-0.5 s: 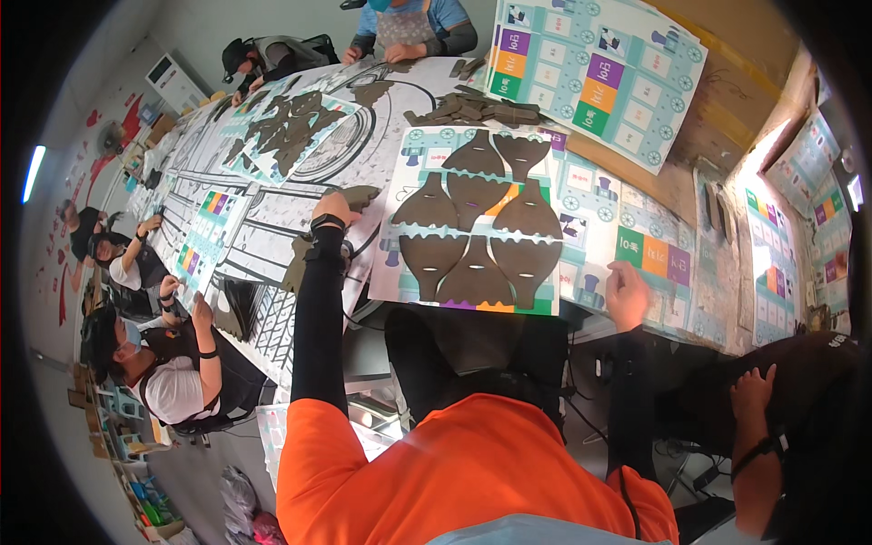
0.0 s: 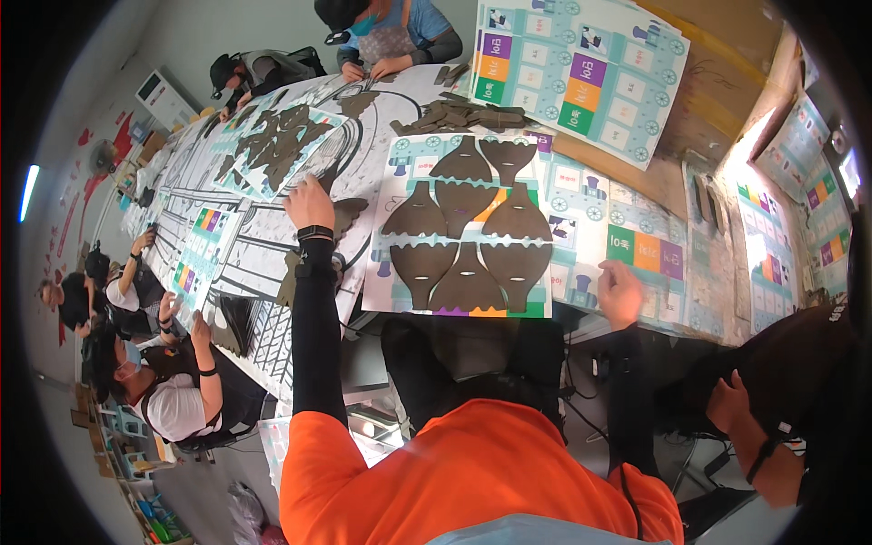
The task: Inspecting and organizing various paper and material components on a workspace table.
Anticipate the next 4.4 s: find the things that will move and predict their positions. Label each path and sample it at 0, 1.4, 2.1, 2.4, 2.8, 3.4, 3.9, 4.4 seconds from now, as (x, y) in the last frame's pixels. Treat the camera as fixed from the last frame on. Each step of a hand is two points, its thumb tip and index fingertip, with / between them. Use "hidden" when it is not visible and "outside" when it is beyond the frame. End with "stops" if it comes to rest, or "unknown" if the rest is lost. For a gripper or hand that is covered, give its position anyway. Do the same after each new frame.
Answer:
left hand: (313, 187)/(312, 184) (377, 135)/(380, 115) (345, 349)/(355, 355) (416, 347)/(414, 356) (417, 343)/(415, 350) (246, 321)/(240, 315) (248, 311)/(229, 306) (243, 302)/(230, 300)
right hand: (607, 273)/(606, 268) (597, 275)/(598, 269) (645, 264)/(636, 257) (620, 268)/(616, 264) (620, 265)/(616, 260) (622, 268)/(616, 264) (591, 289)/(587, 287) (588, 290)/(584, 286)

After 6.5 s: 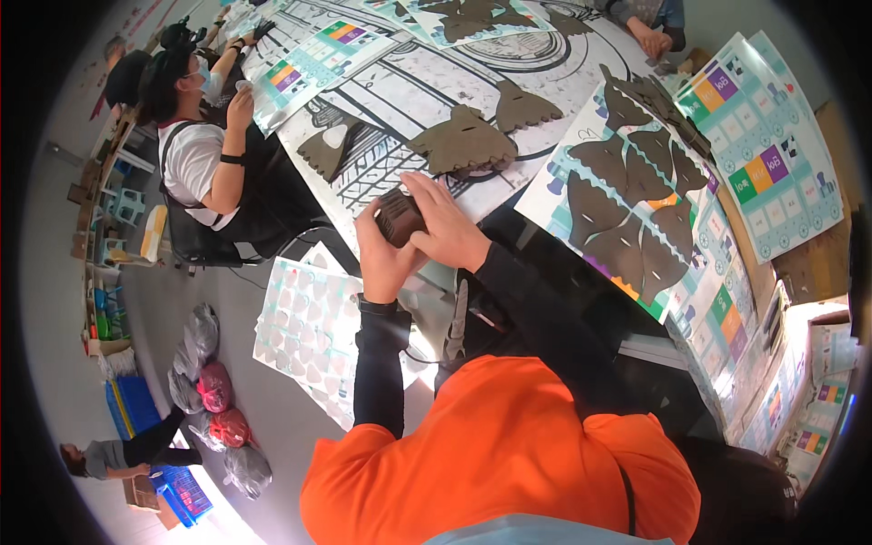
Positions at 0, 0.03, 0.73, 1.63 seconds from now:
stack of brown curved cutouts: (399, 218) (399, 215) (402, 212) (597, 257)
left hand: (416, 236)/(382, 202) (416, 233)/(382, 200) (419, 228)/(401, 206) (588, 259)/(584, 234)
right hand: (414, 231)/(403, 179) (413, 231)/(403, 178) (406, 238)/(404, 186) (596, 282)/(611, 257)

